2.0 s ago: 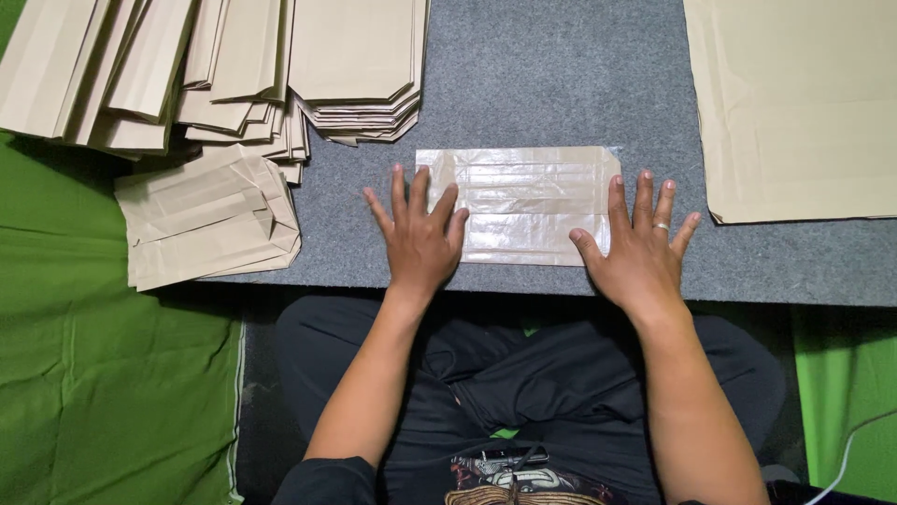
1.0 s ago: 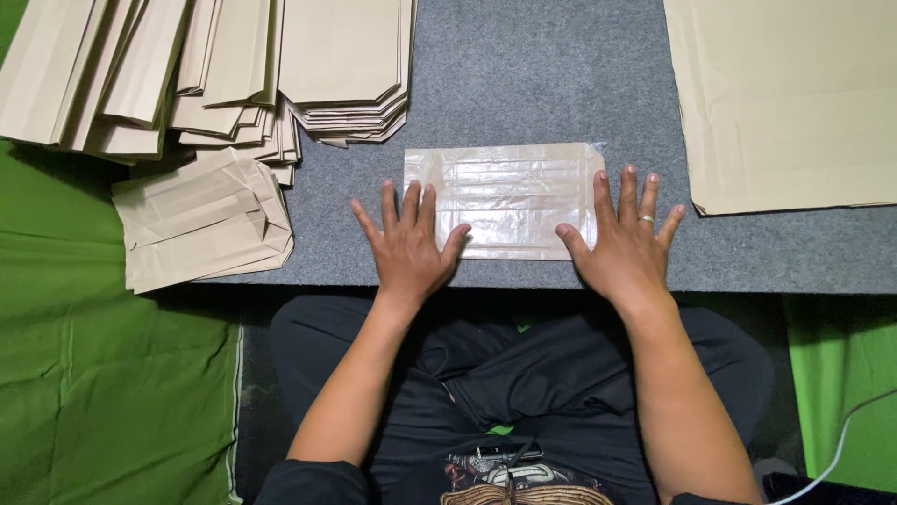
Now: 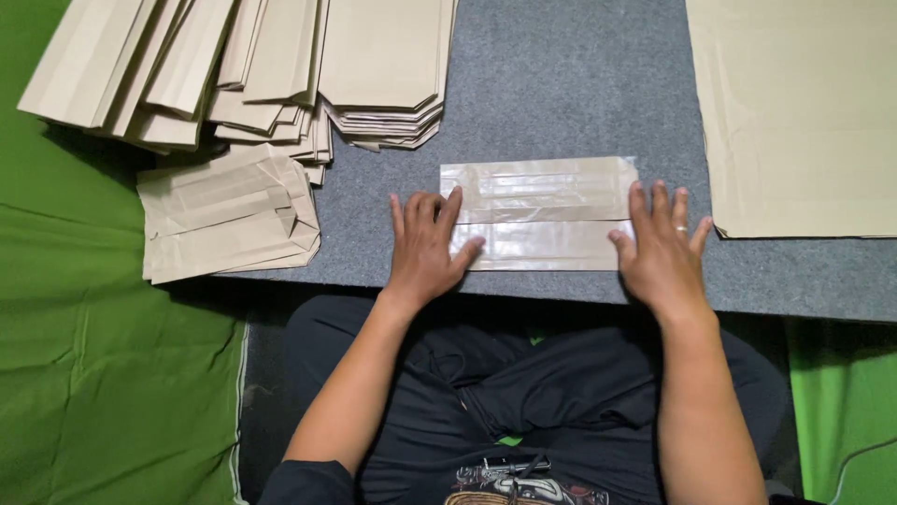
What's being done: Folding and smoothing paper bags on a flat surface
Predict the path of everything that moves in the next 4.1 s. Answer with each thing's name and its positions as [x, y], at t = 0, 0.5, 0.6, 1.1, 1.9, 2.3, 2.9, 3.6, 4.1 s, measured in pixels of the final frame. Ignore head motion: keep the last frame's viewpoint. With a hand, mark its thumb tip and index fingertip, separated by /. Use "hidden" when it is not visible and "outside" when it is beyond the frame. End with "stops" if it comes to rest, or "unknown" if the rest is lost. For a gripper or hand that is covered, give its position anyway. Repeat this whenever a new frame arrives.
left hand: [483, 246]/[458, 193] [474, 249]/[452, 193] [470, 250]/[452, 193] [467, 250]/[450, 196] [474, 250]/[448, 197] [471, 254]/[457, 199] [467, 255]/[457, 201] [475, 254]/[457, 202] [507, 252]/[490, 193]
right hand: [610, 235]/[637, 186] [471, 248]/[489, 203] [449, 241]/[468, 195] [454, 225]/[482, 184] [487, 225]/[517, 183] [459, 244]/[476, 201] [455, 240]/[471, 202] [558, 234]/[573, 197] [588, 228]/[617, 184]

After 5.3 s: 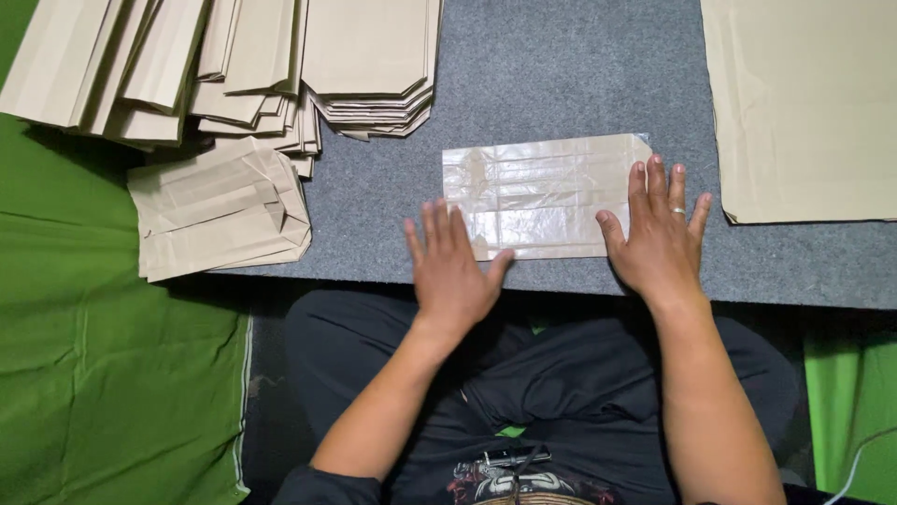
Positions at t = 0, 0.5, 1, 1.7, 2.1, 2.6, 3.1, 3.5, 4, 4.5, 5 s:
glossy tape-covered brown paper bag: [549, 198] [550, 196] [548, 200] [568, 201] [549, 239] [547, 244] [531, 232] [543, 222] [553, 212] [538, 200] [533, 184]
left hand: [516, 257]/[460, 208] [540, 278]/[505, 214] [544, 288]/[521, 215] [513, 259]/[480, 194] [454, 228]/[450, 211] [466, 240]/[457, 227] [447, 224]/[438, 213] [451, 227]/[445, 220] [455, 237]/[456, 223] [433, 216]/[417, 179] [429, 230]/[446, 219]
right hand: [600, 214]/[639, 169] [599, 217]/[638, 172] [625, 189]/[659, 161] [671, 199]/[684, 183] [652, 220]/[663, 207] [646, 217]/[650, 211] [632, 225]/[633, 209] [648, 213]/[651, 199] [642, 225]/[642, 206] [656, 215]/[657, 180] [637, 233]/[627, 209]

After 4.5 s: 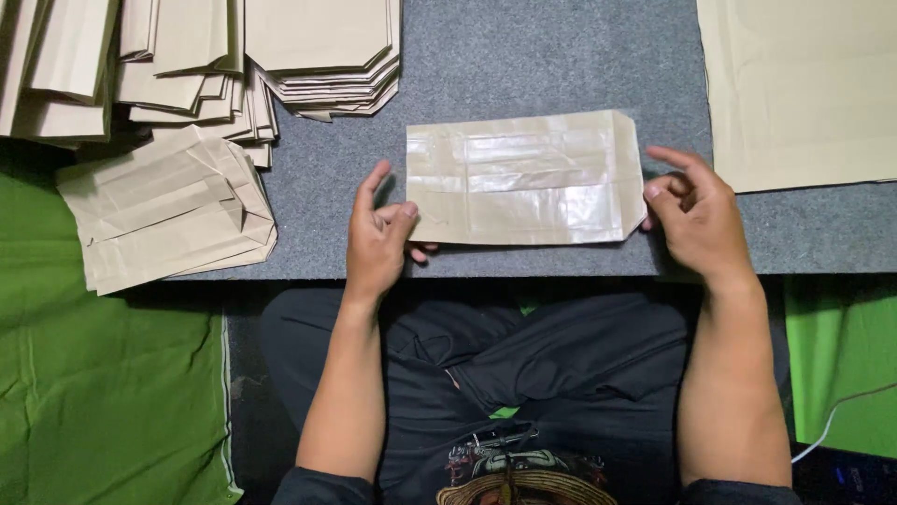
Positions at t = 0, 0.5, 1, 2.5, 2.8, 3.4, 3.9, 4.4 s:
glossy tape-covered brown paper bag: [524, 180] [518, 163] [506, 157] [498, 155] [481, 175] [704, 86] [546, 131] [544, 131]
left hand: [411, 206]/[390, 165] [408, 219]/[426, 207] [409, 214]/[420, 211] [401, 213]/[362, 165] [431, 225]/[379, 168] [456, 229]/[416, 171] [457, 230]/[433, 179] [571, 308]/[562, 245]
right hand: [650, 189]/[650, 150] [630, 209]/[620, 184] [633, 179]/[613, 174] [604, 236]/[600, 225] [541, 272]/[539, 260] [799, 178]/[816, 174] [637, 208]/[636, 199] [594, 226]/[594, 207]

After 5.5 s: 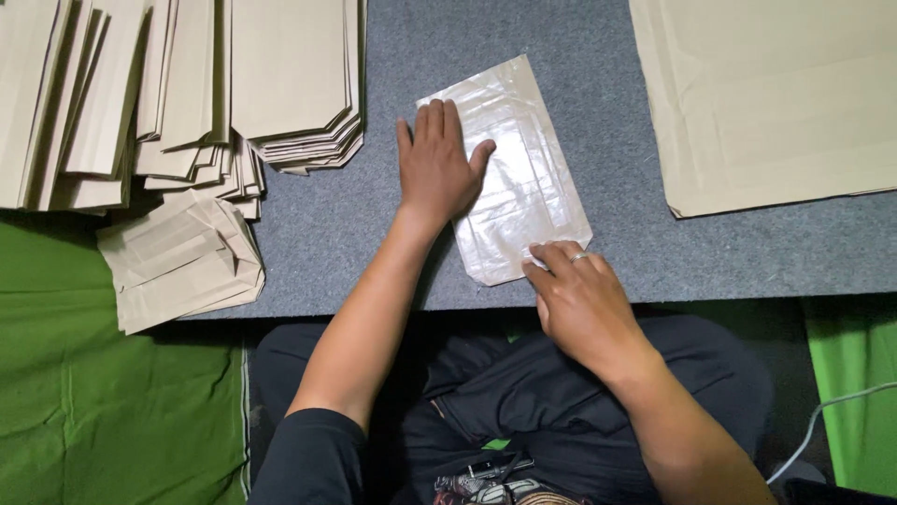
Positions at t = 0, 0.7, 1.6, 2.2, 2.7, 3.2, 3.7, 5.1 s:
left hand: [497, 143]/[450, 106] [570, 131]/[519, 74] [536, 151]/[505, 99] [522, 228]/[497, 172] [503, 274]/[475, 190] [518, 262]/[475, 184] [506, 275]/[471, 186] [547, 333]/[531, 246]
right hand: [540, 290]/[527, 277] [536, 292]/[524, 264] [530, 300]/[524, 268] [548, 287]/[541, 263] [552, 283]/[547, 264] [557, 295]/[533, 265] [559, 293]/[540, 260] [581, 273]/[558, 238]

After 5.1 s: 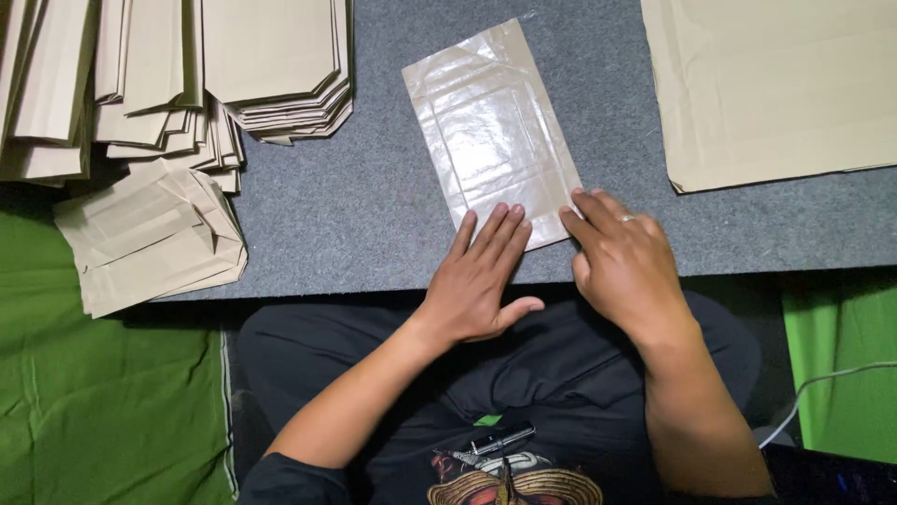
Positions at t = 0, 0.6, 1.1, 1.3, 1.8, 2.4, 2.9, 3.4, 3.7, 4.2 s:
glossy tape-covered brown paper bag: [495, 137] [495, 137] [495, 137] [495, 137] [495, 137] [495, 137] [495, 137] [495, 137] [495, 137] [477, 149]
left hand: [547, 312]/[531, 224] [548, 175]/[543, 112] [531, 109]/[511, 40] [558, 191]/[547, 115] [569, 136]/[556, 69] [575, 89]/[550, 32] [581, 167]/[569, 101] [569, 132]/[560, 66] [477, 126]/[444, 70] [502, 315]/[498, 259]
right hand: [581, 251]/[558, 216] [580, 255]/[558, 217] [584, 266]/[564, 213] [581, 265]/[562, 210] [579, 268]/[562, 213] [580, 269]/[563, 214] [577, 272]/[563, 217] [581, 272]/[564, 215] [581, 269]/[563, 214] [509, 271]/[491, 255]

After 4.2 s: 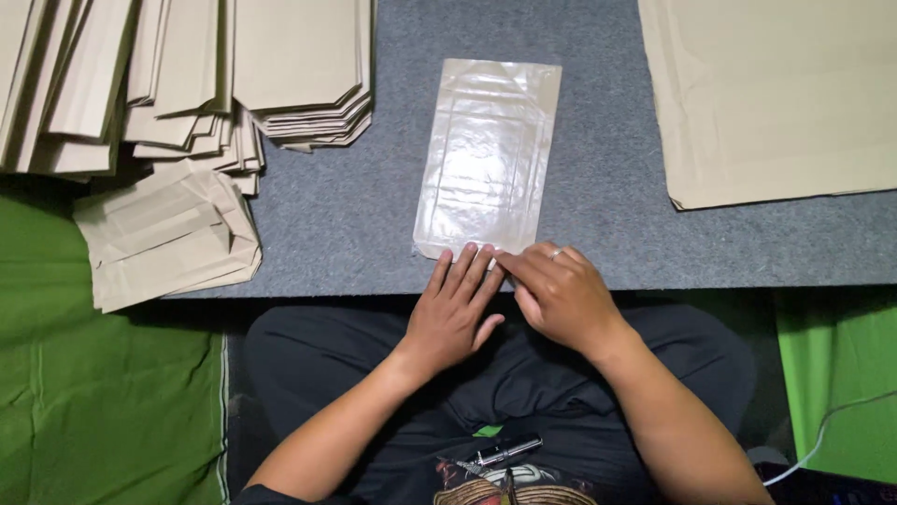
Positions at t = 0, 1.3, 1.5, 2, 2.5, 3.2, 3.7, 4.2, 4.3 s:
left hand: [509, 321]/[507, 266] [477, 319]/[459, 255] [477, 320]/[460, 255] [480, 320]/[466, 259] [480, 320]/[463, 254] [481, 323]/[470, 261] [483, 322]/[466, 255] stops
right hand: [518, 277]/[501, 261] [438, 143]/[435, 106] [436, 123]/[440, 86] [433, 216]/[427, 172] [430, 125]/[437, 83] [423, 188]/[425, 142] [431, 131]/[438, 85] [422, 151]/[435, 106] [426, 129]/[439, 83]

